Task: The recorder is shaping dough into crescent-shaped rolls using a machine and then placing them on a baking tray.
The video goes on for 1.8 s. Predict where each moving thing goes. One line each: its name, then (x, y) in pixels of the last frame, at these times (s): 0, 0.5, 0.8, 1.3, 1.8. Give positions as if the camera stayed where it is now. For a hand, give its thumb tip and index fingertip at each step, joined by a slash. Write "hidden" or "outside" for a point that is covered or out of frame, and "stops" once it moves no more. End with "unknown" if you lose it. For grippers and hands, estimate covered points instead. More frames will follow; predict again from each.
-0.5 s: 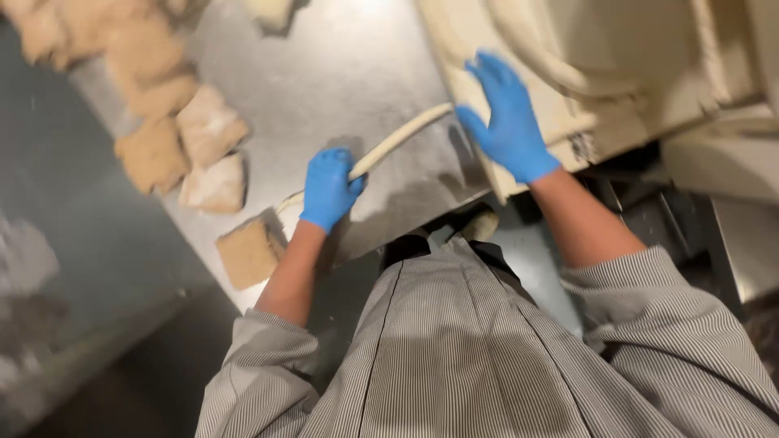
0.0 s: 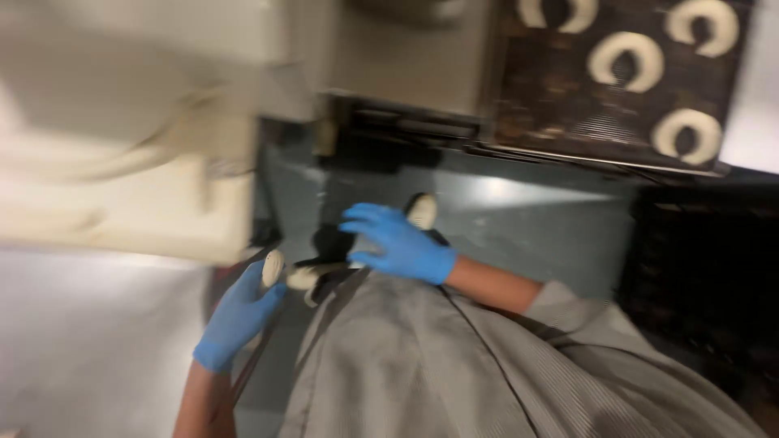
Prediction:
long rolled dough piece: (273, 268) (564, 128) (574, 94) (574, 84) (576, 83)
left hand: (281, 287)/(276, 265) (540, 131)/(540, 123) (557, 95)/(555, 91) (537, 111)/(541, 109) (539, 113)/(543, 108)
right hand: (357, 260)/(346, 224) (573, 138)/(571, 129) (585, 109)/(589, 104) (591, 130)/(583, 121) (585, 127)/(585, 115)

